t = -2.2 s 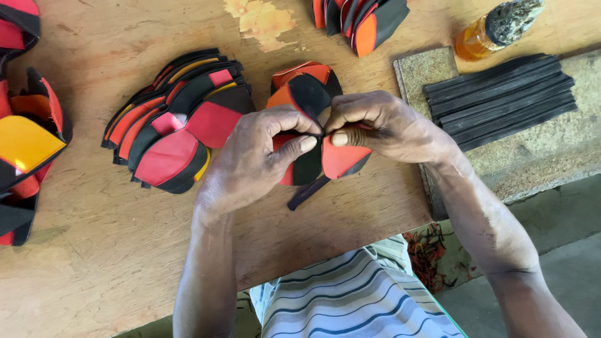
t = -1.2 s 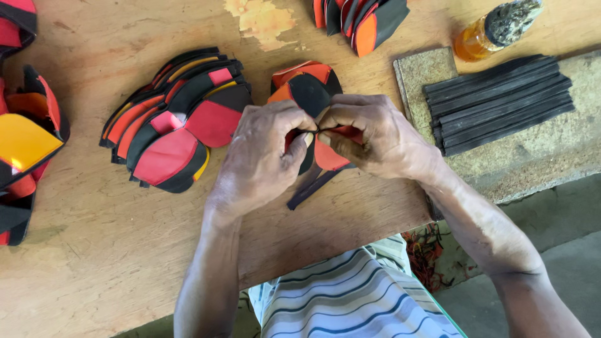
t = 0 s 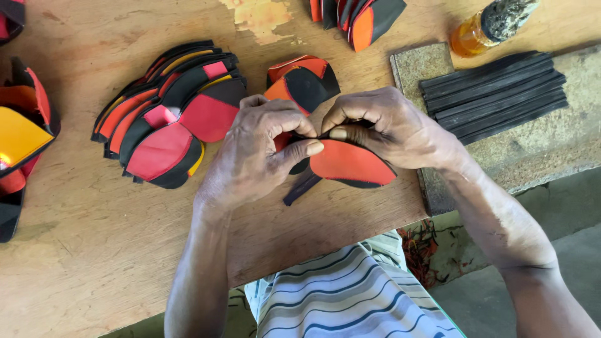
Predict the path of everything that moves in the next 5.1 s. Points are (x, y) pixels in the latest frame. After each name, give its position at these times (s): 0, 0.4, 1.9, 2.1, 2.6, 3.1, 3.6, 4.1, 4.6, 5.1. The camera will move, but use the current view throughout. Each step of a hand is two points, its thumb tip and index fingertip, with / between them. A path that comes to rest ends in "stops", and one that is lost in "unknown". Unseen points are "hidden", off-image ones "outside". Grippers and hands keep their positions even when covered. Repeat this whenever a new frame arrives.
red and black two-lobed panel: (329, 160) (324, 157) (307, 104) (309, 105) (306, 118) (295, 99) (287, 88) (277, 68) (271, 54) (265, 47)
left hand: (325, 149)/(307, 142) (320, 146)/(305, 141) (314, 122)/(312, 99) (316, 120)/(310, 88) (306, 117)/(304, 89) (308, 103)/(305, 73) (308, 96)/(299, 61) (308, 86)/(294, 46) (315, 86)/(283, 25) (322, 89)/(270, 13)
right hand: (330, 138)/(328, 131) (332, 138)/(330, 130) (330, 115)/(328, 87) (336, 119)/(327, 92) (338, 112)/(332, 102) (341, 109)/(340, 93) (340, 102)/(340, 87) (342, 104)/(344, 87) stops

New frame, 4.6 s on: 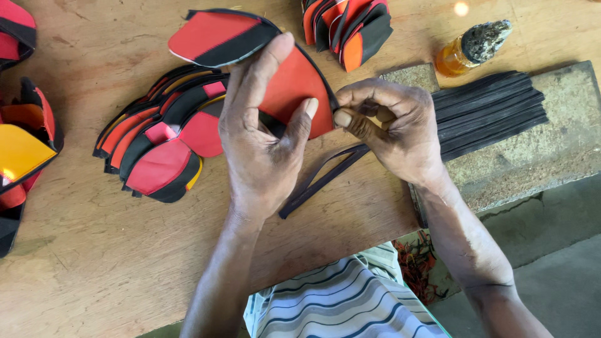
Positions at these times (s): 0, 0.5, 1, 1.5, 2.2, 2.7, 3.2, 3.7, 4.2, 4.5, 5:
red and black two-lobed panel: (272, 75) (267, 69) (262, 69) (259, 67) (229, 92) (232, 112) (270, 117) (289, 117) (293, 148) (296, 149) (297, 145)
left hand: (313, 103)/(284, 50) (319, 107)/(273, 41) (319, 109)/(272, 42) (305, 103)/(257, 40) (279, 127)/(279, 75) (276, 138)/(281, 112) (289, 139)/(291, 126) (320, 155)/(319, 139) (291, 134)/(287, 123) (288, 142)/(285, 135) (285, 146)/(285, 138)
right hand: (339, 119)/(342, 103) (338, 122)/(338, 103) (335, 118)/(332, 110) (325, 108)/(325, 109) (327, 112)/(314, 111) (296, 113)/(302, 106) (300, 115)/(307, 107) (308, 115)/(311, 105) (299, 139)/(299, 129) (304, 143)/(302, 130) (306, 141)/(304, 127)

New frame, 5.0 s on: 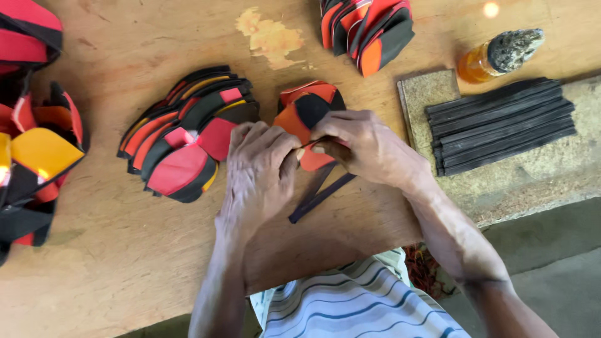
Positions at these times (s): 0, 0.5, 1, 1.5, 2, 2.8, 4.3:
red and black two-lobed panel: (310, 155) (291, 185) (240, 185) (200, 160) (209, 159) stops
orange and black panel: (302, 113) (302, 113) (302, 113) (302, 113) (302, 113) (315, 118) (337, 156)
thin black strip: (322, 177) (322, 177) (322, 177) (322, 177) (299, 165) (400, 146) (365, 120)
thin black strip: (346, 178) (346, 178) (346, 178) (346, 178) (326, 191) (378, 171) (378, 171)
left hand: (298, 156)/(298, 149) (276, 192)/(275, 182) (218, 197)/(215, 185) (231, 184)/(227, 162) (306, 208)/(311, 198) (298, 137)/(309, 96) (350, 139)/(343, 102)
right hand: (318, 151)/(317, 138) (317, 179)/(319, 168) (261, 171)/(286, 160) (276, 159)/(271, 155) (331, 161)/(327, 160) (413, 140)/(408, 129) (363, 128)/(366, 122)

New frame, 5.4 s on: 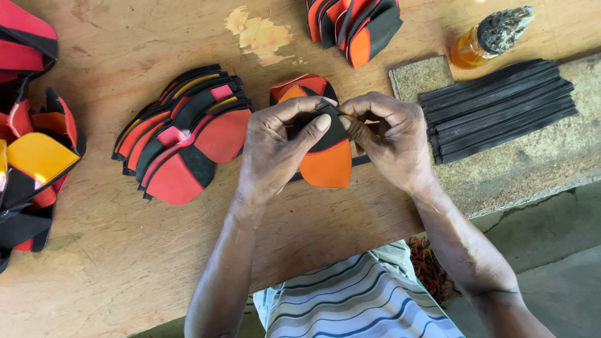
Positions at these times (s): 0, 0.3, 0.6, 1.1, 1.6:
orange and black panel: (324, 148) (322, 147) (320, 147) (320, 144) (320, 136)
left hand: (329, 120)/(331, 107) (325, 118)/(331, 109) (321, 116)/(326, 103) (320, 109)/(320, 103) (318, 100)/(312, 101)

